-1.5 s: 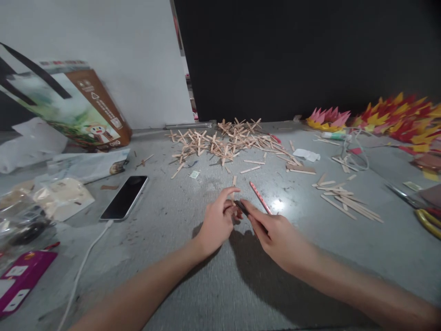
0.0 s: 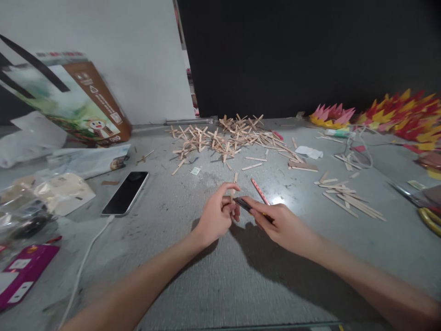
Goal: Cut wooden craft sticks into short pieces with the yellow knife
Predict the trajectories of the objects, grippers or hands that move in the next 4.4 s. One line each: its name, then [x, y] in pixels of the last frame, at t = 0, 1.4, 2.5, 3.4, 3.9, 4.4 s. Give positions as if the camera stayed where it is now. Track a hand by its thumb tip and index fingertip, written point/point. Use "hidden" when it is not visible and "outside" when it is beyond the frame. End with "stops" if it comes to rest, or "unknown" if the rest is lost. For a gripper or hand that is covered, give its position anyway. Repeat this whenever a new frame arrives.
left hand: [234, 205]/[240, 193] [235, 206]/[239, 190] [237, 199]/[231, 177] [234, 204]/[238, 189] [234, 204]/[238, 190] [242, 201]/[239, 196]
right hand: [253, 214]/[240, 201] [251, 208]/[242, 197] [251, 209]/[241, 196] [250, 211]/[240, 197] [248, 209]/[240, 197] [253, 205]/[244, 199]

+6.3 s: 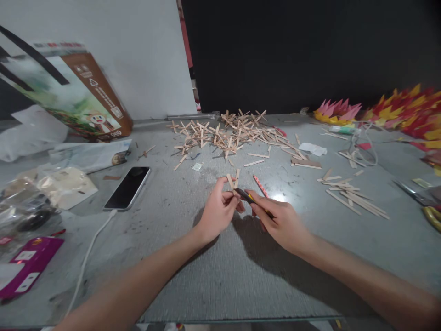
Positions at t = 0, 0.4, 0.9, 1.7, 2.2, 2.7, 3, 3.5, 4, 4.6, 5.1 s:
yellow and black utility knife: [259, 205] [258, 205] [258, 206] [257, 205] [255, 205] [257, 204] [260, 209] [258, 203] [257, 210] [268, 199] [261, 205]
wooden craft stick: [233, 188] [235, 190] [236, 189] [232, 191] [231, 194] [232, 193] [233, 193] [233, 194] [233, 195] [243, 203] [242, 206]
left hand: [244, 194]/[237, 184] [238, 196]/[240, 183] [239, 197]/[242, 182] [235, 199]/[232, 171] [233, 204]/[241, 178] [240, 203]/[239, 178] [242, 198]/[236, 175] [241, 197]/[233, 175] [241, 199]/[236, 177] [251, 211]/[245, 180] [251, 217]/[248, 182]
right hand: [254, 207]/[242, 194] [255, 208]/[244, 195] [255, 208]/[244, 196] [252, 208]/[240, 201] [252, 209]/[240, 202] [254, 207]/[242, 198] [254, 203]/[240, 200] [252, 204]/[242, 195] [251, 205]/[239, 202] [250, 206]/[254, 200] [249, 206]/[248, 205]

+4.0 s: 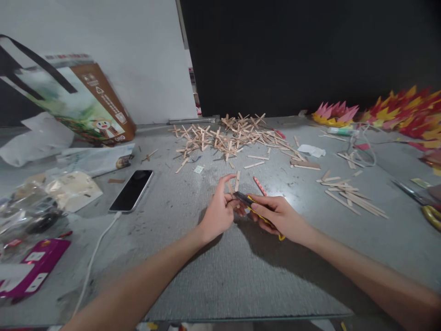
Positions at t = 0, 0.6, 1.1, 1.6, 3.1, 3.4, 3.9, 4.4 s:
yellow and black utility knife: [258, 211] [268, 200] [261, 206] [257, 205] [251, 204] [251, 204] [254, 206] [253, 215]
wooden craft stick: [234, 196] [244, 204] [243, 207] stops
left hand: [242, 200]/[237, 178] [252, 212]/[246, 182] [252, 218]/[249, 184] [251, 220]/[250, 187] [249, 211]/[244, 181] [249, 210]/[243, 181] unknown
right hand: [251, 206]/[240, 203] [250, 206]/[255, 201] [250, 206]/[248, 206] [248, 205]/[249, 209] [247, 207]/[244, 203] [246, 206]/[244, 204] [247, 207]/[245, 206] [250, 216]/[246, 213]

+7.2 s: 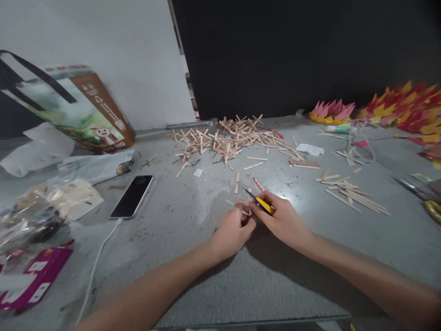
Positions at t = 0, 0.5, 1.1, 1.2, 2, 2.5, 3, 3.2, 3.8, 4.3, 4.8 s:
yellow and black utility knife: [265, 205] [265, 208] [262, 209] [262, 210] [262, 214] [260, 219] [260, 218] [260, 216] [274, 196] stops
wooden craft stick: [247, 212] [249, 211] [245, 202] [245, 202] [246, 203] [246, 210] [247, 209] [247, 208] [250, 202] [249, 204] [248, 205]
left hand: [257, 216]/[253, 217] [256, 216]/[252, 219] [248, 208]/[251, 224] [248, 210]/[250, 226] [250, 214]/[252, 224] [249, 200]/[244, 216] [249, 204]/[246, 216] [250, 207]/[245, 217] [247, 201]/[246, 210] [250, 204]/[250, 209] [248, 204]/[250, 209]
right hand: [252, 205]/[254, 208] [252, 207]/[252, 211] [258, 209]/[251, 206] [259, 209]/[251, 207] [261, 211]/[254, 210] [258, 216]/[255, 216] [259, 213]/[256, 214] [257, 215]/[255, 213] [268, 195]/[264, 193] [255, 199]/[261, 186] [254, 202]/[260, 202]

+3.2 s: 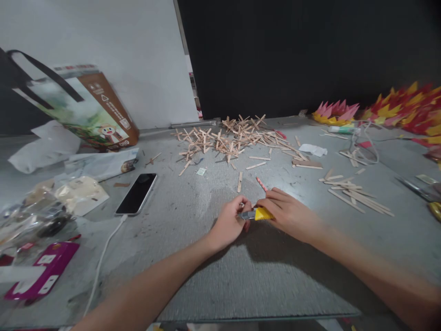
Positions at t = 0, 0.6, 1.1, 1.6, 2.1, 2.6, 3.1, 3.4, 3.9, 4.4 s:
yellow and black utility knife: [263, 214] [277, 195] [275, 194] [274, 195] [272, 199] [268, 204] [265, 205] [262, 206] [261, 209] [271, 195]
wooden craft stick: [250, 206] [253, 200] [252, 202] [251, 204] [251, 203] [250, 205] [249, 206] [249, 207] [248, 207] [240, 191]
left hand: [252, 205]/[248, 215] [250, 200]/[249, 208] [253, 202]/[252, 207] [251, 202]/[252, 208] [251, 202]/[256, 207] [255, 206]/[255, 213] [253, 208]/[252, 219] [252, 210]/[252, 221] [252, 211]/[254, 214] [242, 195]/[242, 202]
right hand: [260, 213]/[258, 211] [270, 194]/[267, 191] [258, 197]/[264, 185] [256, 201]/[262, 200] [258, 201]/[262, 202] [260, 204]/[257, 200] [260, 206]/[255, 202] [259, 206]/[254, 203] [257, 208]/[254, 205] [263, 198]/[264, 201]

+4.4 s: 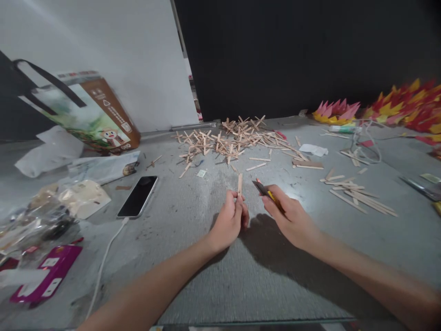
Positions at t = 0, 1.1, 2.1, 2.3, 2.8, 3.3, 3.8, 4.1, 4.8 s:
yellow and black utility knife: [271, 197] [265, 230] [276, 206] [271, 211] [266, 213] [265, 211] [265, 211] [265, 212] [272, 199]
wooden craft stick: [240, 192] [246, 191] [249, 192] [254, 197] [251, 206] [250, 208] [250, 207] [252, 199] [250, 197]
left hand: [242, 196]/[242, 203] [246, 201]/[247, 209] [248, 200]/[250, 211] [251, 206]/[254, 216] [250, 215]/[256, 219] [254, 213]/[250, 229] [252, 214]/[251, 226] [249, 204]/[249, 214] [249, 201]/[250, 212]
right hand: [263, 200]/[264, 203] [252, 210]/[257, 222] [260, 204]/[258, 204] [263, 206]/[254, 203] [267, 208]/[255, 206] [269, 208]/[259, 209] [271, 211]/[259, 211] [266, 211]/[256, 211] [261, 198]/[261, 197]

